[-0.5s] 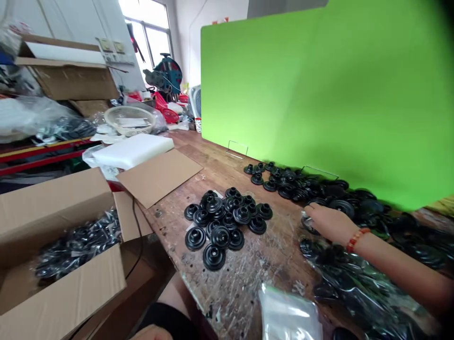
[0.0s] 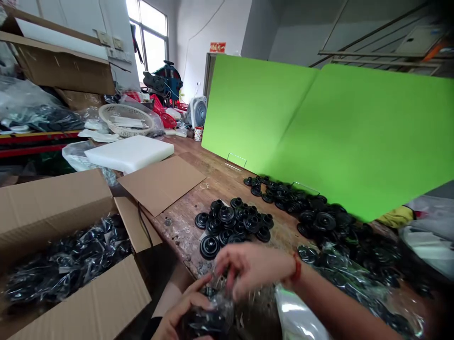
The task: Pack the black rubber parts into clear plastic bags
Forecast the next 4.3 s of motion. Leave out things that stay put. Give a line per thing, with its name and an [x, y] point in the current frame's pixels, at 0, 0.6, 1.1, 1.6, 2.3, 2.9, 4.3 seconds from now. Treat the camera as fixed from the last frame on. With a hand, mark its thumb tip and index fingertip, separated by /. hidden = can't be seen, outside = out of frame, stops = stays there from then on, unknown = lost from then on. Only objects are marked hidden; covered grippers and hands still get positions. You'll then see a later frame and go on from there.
black rubber part in clear bag: [210, 314] [176, 277] [189, 286] [207, 286] [244, 316] [246, 310] [221, 292]
small white square card: hidden hidden [224, 202] [250, 266] [264, 283] [264, 283] [220, 307]
black rubber part in clear bag: hidden hidden hidden [310, 253] [310, 253] [310, 253] [274, 264]
left hand: [209, 329]/[214, 308] [163, 279]/[180, 256] [181, 274]/[187, 267] [197, 265]/[220, 275] [235, 280]/[234, 273] [237, 294]/[235, 287] [228, 299]/[219, 279]
right hand: [228, 289]/[218, 263] [219, 203]/[222, 204] [223, 200]/[226, 199] [252, 254]/[250, 258] [254, 333]/[260, 322] [260, 325]/[264, 307] [267, 267]/[266, 261]

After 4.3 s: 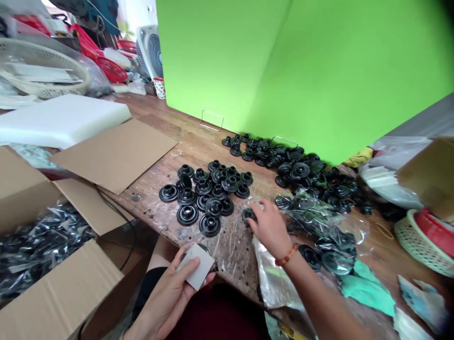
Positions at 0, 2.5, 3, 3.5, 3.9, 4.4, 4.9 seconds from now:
black rubber part in clear bag: [284, 202] [284, 202] [284, 202] [271, 198] [203, 277] [162, 270] [166, 266]
right hand: [241, 222]/[240, 217] outside [237, 234]/[233, 236] [271, 194]/[271, 193] [200, 272]/[197, 256] [174, 215]/[175, 208] [179, 214]/[185, 201]

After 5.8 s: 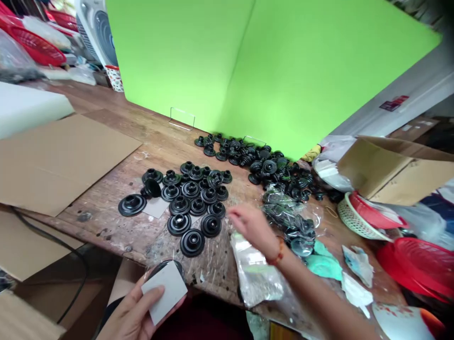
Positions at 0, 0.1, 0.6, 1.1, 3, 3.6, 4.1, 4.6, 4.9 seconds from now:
black rubber part in clear bag: hidden hidden [262, 182] [181, 263] hidden hidden hidden hidden hidden
black rubber part in clear bag: hidden hidden hidden hidden hidden [272, 218] [266, 212] [171, 288] [126, 297]
left hand: [171, 286]/[163, 262] [175, 286]/[164, 261] [177, 281]/[166, 260] [159, 278]/[161, 261] unknown
right hand: [232, 216]/[229, 216] [251, 203]/[248, 203] [262, 183]/[261, 184] [190, 256]/[186, 245] outside [281, 218]/[268, 205] [268, 214]/[262, 208] [178, 249]/[186, 253] [130, 239]/[147, 216]

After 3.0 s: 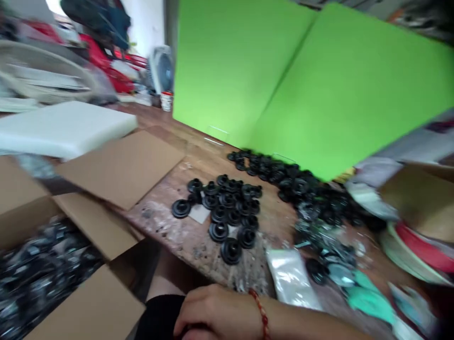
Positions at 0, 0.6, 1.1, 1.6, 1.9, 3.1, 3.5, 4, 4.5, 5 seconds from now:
small white square card: [199, 213] [199, 213] [199, 213] [199, 213] [195, 211] [184, 275] [195, 291] [197, 287] [199, 281] [197, 287]
black rubber part in clear bag: hidden [307, 237] [303, 230] [232, 285] [187, 287] [186, 297] [208, 300] [209, 295] [211, 292] [207, 295]
right hand: outside/[171, 339] [318, 239]/[302, 224] [305, 233]/[299, 225] [237, 251]/[240, 256] [183, 238]/[194, 219] [197, 264]/[186, 261] [233, 232]/[235, 237] [231, 226]/[223, 226] [228, 228]/[218, 221] [285, 216]/[282, 218]

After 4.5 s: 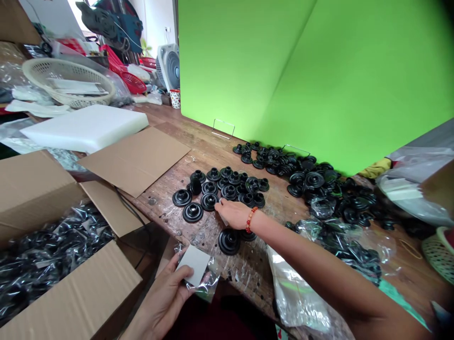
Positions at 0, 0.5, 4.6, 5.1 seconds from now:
right hand: [227, 219]/[218, 212] [289, 209]/[285, 211] [189, 276]/[193, 272] [292, 224]/[291, 227]

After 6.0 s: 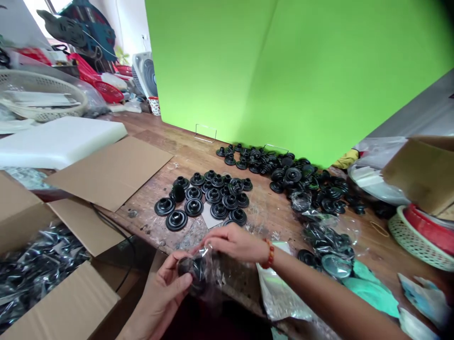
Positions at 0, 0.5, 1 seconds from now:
small white square card: [211, 217] [208, 222] [194, 267]
black rubber part in clear bag: [196, 271] [172, 265] [182, 268]
left hand: [195, 271]/[193, 257] [162, 255]/[171, 247] [191, 267]/[186, 250]
right hand: [204, 246]/[200, 250] [211, 224]/[206, 217] [192, 259]/[191, 251]

